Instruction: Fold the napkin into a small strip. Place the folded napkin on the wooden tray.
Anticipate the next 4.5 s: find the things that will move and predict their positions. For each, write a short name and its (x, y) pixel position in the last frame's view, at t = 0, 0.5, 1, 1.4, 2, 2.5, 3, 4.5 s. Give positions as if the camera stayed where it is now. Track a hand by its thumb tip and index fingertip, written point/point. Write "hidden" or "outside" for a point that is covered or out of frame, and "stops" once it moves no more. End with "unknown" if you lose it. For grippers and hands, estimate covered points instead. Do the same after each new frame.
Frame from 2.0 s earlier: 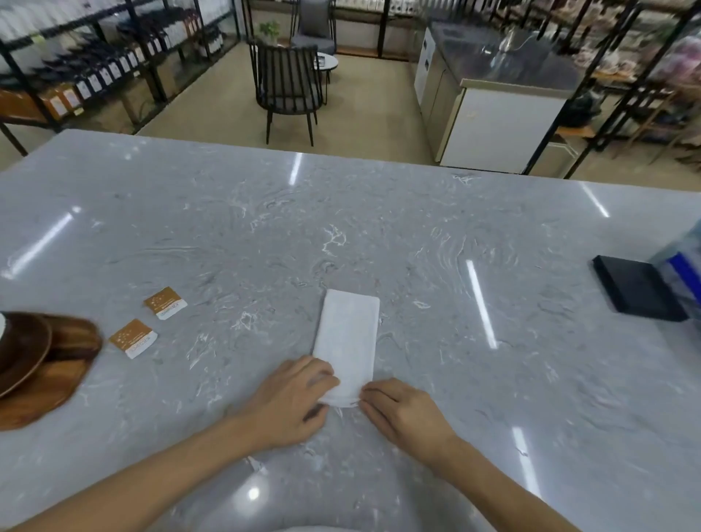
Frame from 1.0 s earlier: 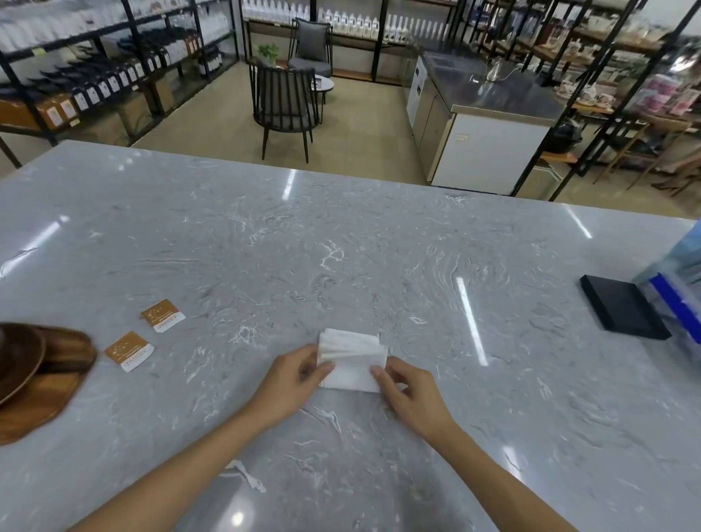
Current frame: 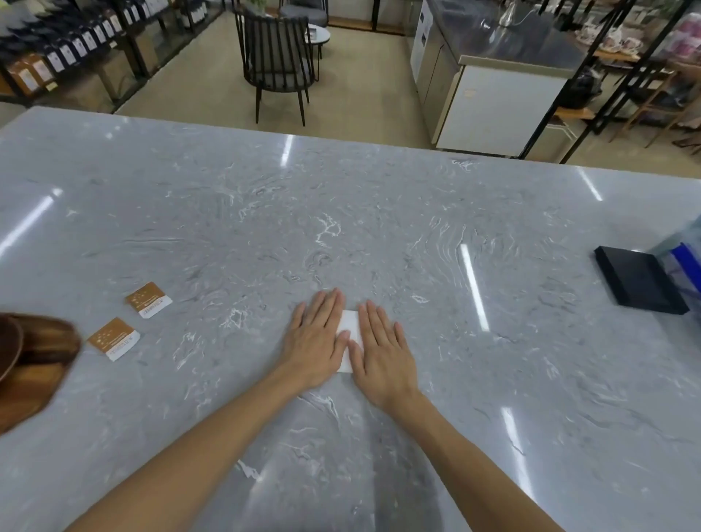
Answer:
white napkin: (348, 338) (349, 345) (350, 340) (348, 334) (352, 326) (350, 334) (354, 334) outside
left hand: (344, 330)/(337, 293) (335, 363)/(339, 317) (322, 374)/(338, 343) (325, 342)/(335, 337) (342, 313)/(342, 304) (341, 323)/(336, 295) (340, 324)/(336, 294) (72, 531)/(100, 513)
right hand: (356, 339)/(366, 306) (355, 362)/(363, 318) (372, 364)/(369, 347) (369, 352)/(365, 339) (370, 331)/(372, 316) (364, 340)/(372, 317) (364, 331)/(373, 348) outside

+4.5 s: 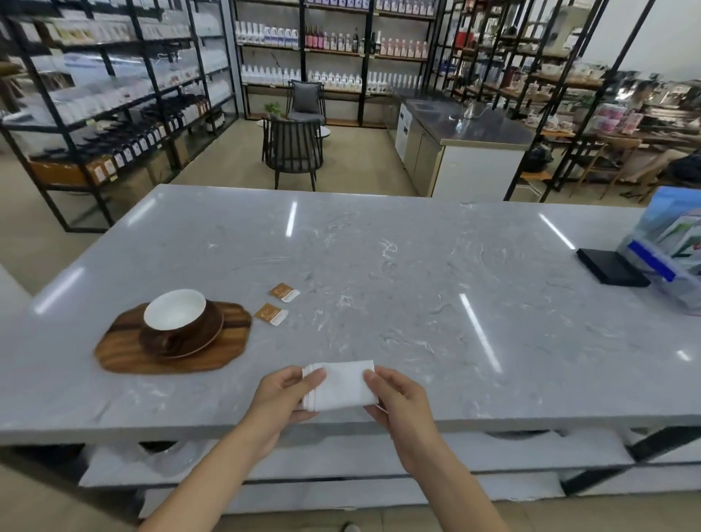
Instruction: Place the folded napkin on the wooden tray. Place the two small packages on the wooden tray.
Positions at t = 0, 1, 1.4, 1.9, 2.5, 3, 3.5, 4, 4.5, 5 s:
white napkin: (341, 385) (139, 393) (105, 353) (111, 342) (120, 333) stops
small orange and white packet: (285, 293) (285, 293) (285, 293) (285, 293) (285, 293) (285, 293) (285, 293) (277, 292) (249, 269) (244, 274)
small orange and white packet: (272, 315) (272, 315) (272, 315) (272, 315) (272, 315) (272, 315) (264, 315) (266, 302) (283, 293) (268, 285)
left hand: (322, 373)/(324, 376) (114, 381)/(122, 369) (89, 339)/(99, 329) (109, 327)/(124, 318) (122, 319)/(138, 308) (167, 278)/(179, 276) (244, 293)/(255, 291) (267, 303)/(273, 302) (247, 265)/(250, 262) (241, 266)/(244, 266)
right hand: (368, 375)/(361, 374) (171, 389)/(167, 382) (111, 374)/(120, 360) (81, 367)/(106, 359) (94, 356)/(119, 348) (203, 294)/(196, 299) (259, 318)/(279, 312) (280, 300)/(278, 287) (274, 292)/(289, 292) (269, 286)/(259, 276)

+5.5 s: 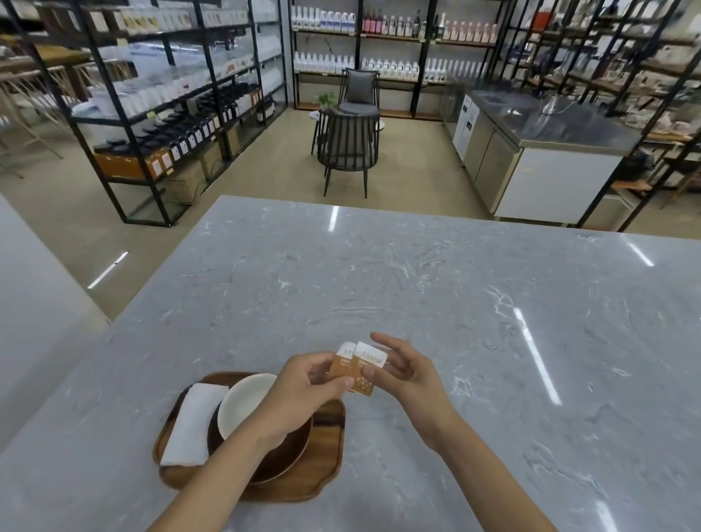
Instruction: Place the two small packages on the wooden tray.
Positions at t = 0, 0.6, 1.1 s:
small orange and white packet: (367, 367) (348, 424) (328, 442)
left hand: (353, 379)/(359, 362) (338, 461)/(333, 423) (317, 497)/(314, 457)
right hand: (365, 367)/(370, 337) (352, 418)/(352, 402) (330, 433)/(334, 413)

